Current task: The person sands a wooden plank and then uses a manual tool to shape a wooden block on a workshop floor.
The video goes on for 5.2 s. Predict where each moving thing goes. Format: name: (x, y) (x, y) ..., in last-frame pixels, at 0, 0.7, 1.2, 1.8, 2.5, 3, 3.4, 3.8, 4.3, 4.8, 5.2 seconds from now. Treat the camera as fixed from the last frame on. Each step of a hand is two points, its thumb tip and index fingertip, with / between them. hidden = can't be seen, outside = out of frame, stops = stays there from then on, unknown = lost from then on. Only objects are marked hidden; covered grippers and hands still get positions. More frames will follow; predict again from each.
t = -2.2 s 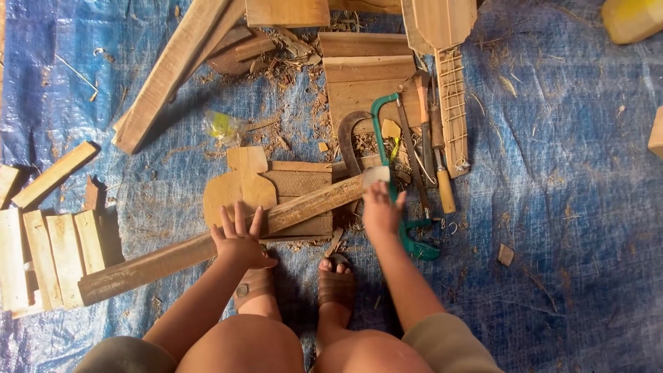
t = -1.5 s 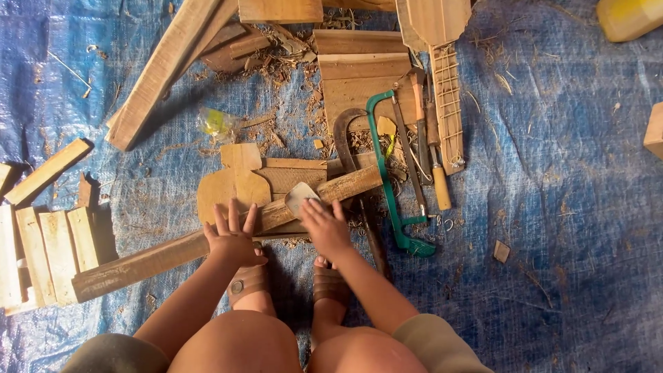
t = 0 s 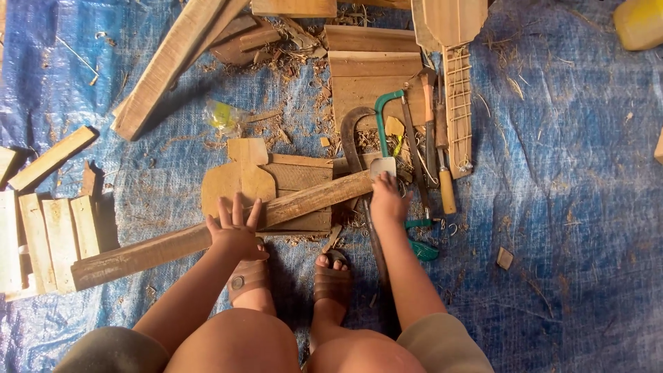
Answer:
sandpaper piece: (383, 170) (324, 181) (371, 178) (329, 193) (382, 177) (384, 176) (385, 173) (381, 177) (382, 171) (414, 179) (286, 236)
left hand: (266, 253)/(256, 199) (268, 255)/(256, 197) (270, 256)/(257, 198) (272, 254)/(260, 197) (269, 253)/(259, 194) (271, 253)/(259, 195) (271, 254)/(260, 195) (273, 253)/(260, 195) (279, 253)/(260, 197) (278, 253)/(259, 195) (285, 248)/(261, 197)
right hand: (375, 185)/(375, 178) (325, 197)/(320, 194) (372, 200)/(370, 191) (330, 215)/(325, 205) (381, 195)/(379, 188) (385, 192)/(385, 185) (380, 195)/(380, 184) (383, 195)/(383, 185) (379, 191)/(378, 183) (407, 187)/(408, 185) (304, 237)/(298, 234)

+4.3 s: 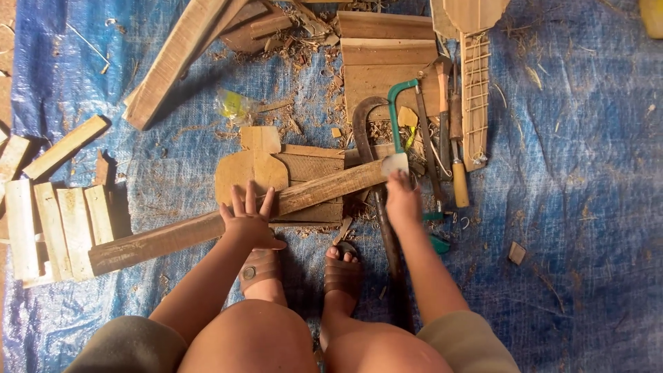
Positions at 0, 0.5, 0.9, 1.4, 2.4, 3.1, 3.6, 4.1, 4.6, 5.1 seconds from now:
sandpaper piece: (395, 165) (428, 174) (295, 229) (238, 190) (257, 201) (205, 218) (206, 223) (75, 259) (276, 207) (275, 205)
left hand: (287, 245)/(269, 187) (286, 245)/(268, 186) (294, 240)/(270, 188) (236, 217)/(244, 189) (259, 238)/(257, 200) (207, 239)/(203, 214) (213, 243)/(207, 217) (98, 279)/(75, 254) (270, 231)/(277, 206) (271, 228)/(279, 200)
right hand: (391, 185)/(390, 177) (421, 182)/(422, 180) (313, 230)/(307, 227) (329, 208)/(334, 192) (319, 212)/(336, 182) (317, 208)/(337, 180) (318, 213)/(337, 181) stops

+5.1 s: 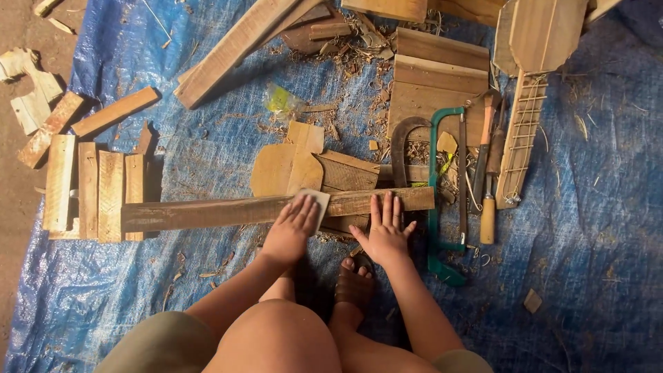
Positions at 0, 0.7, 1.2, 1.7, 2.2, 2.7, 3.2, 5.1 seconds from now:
long weathered wooden plank: (278, 209) (283, 208) (286, 205) (288, 203) (289, 204) (318, 207) (328, 218) hidden
sandpaper piece: (312, 206) (305, 219) (263, 209) (192, 191) (200, 172) (224, 191) stops
left hand: (304, 228)/(317, 203) (296, 241)/(311, 216) (260, 229)/(269, 205) (197, 209)/(199, 189) (219, 179)/(202, 161) (218, 236)/(218, 222) (236, 255)/(230, 249) unknown

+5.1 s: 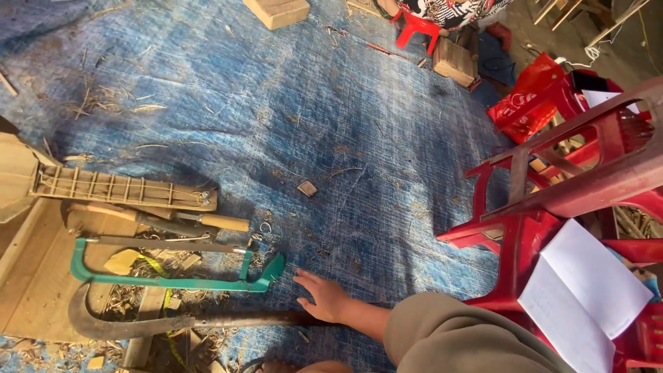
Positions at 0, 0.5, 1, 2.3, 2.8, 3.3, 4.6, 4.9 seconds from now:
long-handled hooked machete: (202, 321) (202, 321) (220, 302) (208, 305) (227, 301) (237, 294) (221, 353) (221, 363)
right hand: (303, 301)/(296, 279) (294, 303)/(285, 280) (277, 317)/(271, 295) (235, 334)/(238, 309) (243, 346)/(249, 337) (248, 348)/(256, 344) outside outside

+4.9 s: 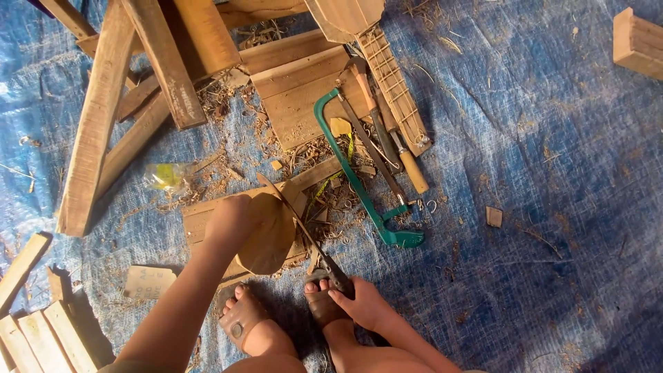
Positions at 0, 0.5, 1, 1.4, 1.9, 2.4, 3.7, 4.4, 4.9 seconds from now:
rounded guitar-shaped wooden cutout: (265, 230) (274, 202) (280, 198) (276, 208) (279, 207) (277, 207) (272, 204) stops
long-handled hooked machete: (321, 254) (331, 250) (356, 217) (326, 241) (332, 242) (337, 244) (333, 241) (352, 230) (332, 241)
left hand: (259, 215)/(246, 217) (277, 214)/(266, 200) (273, 212)/(263, 215) (269, 219)/(258, 220) (274, 211)/(264, 216) (276, 212)/(265, 215) (274, 209)/(257, 214) stops
right hand: (333, 296)/(341, 294) (341, 284)/(345, 292) (359, 264)/(360, 266) (337, 274)/(349, 284) (341, 274)/(351, 289) (350, 272)/(357, 286) (346, 271)/(358, 278) (357, 264)/(365, 263) (346, 268)/(356, 279)

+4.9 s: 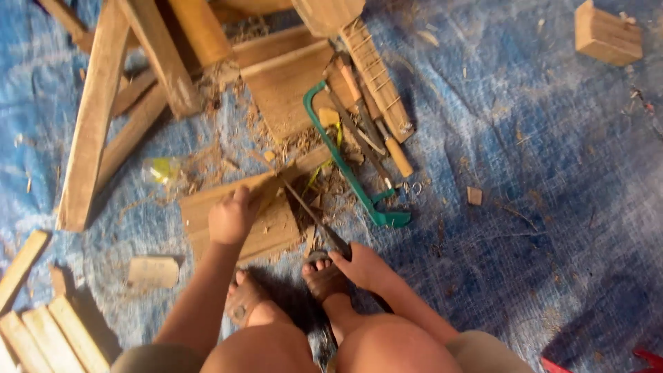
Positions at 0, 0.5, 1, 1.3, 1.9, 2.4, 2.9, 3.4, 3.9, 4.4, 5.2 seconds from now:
long-handled hooked machete: (319, 224) (336, 198) (319, 224) (317, 220) (322, 225) (334, 190) (314, 219) (314, 222) (320, 212) (309, 228) (332, 198)
left hand: (258, 197)/(243, 201) (267, 200)/(250, 203) (265, 199)/(245, 204) (265, 197)/(245, 205) (265, 198)/(245, 205) (263, 197)/(242, 206) (259, 199)/(239, 207) (252, 205)/(235, 213) (263, 207)/(251, 206) stops
right hand: (334, 248)/(344, 259) (342, 232)/(350, 229) (331, 248)/(338, 260) (332, 245)/(337, 264) (327, 247)/(335, 261) (336, 224)/(347, 223) (325, 249)/(345, 240) (328, 249)/(341, 249) (329, 241)/(331, 256) (325, 252)/(332, 258) (339, 230)/(342, 234)

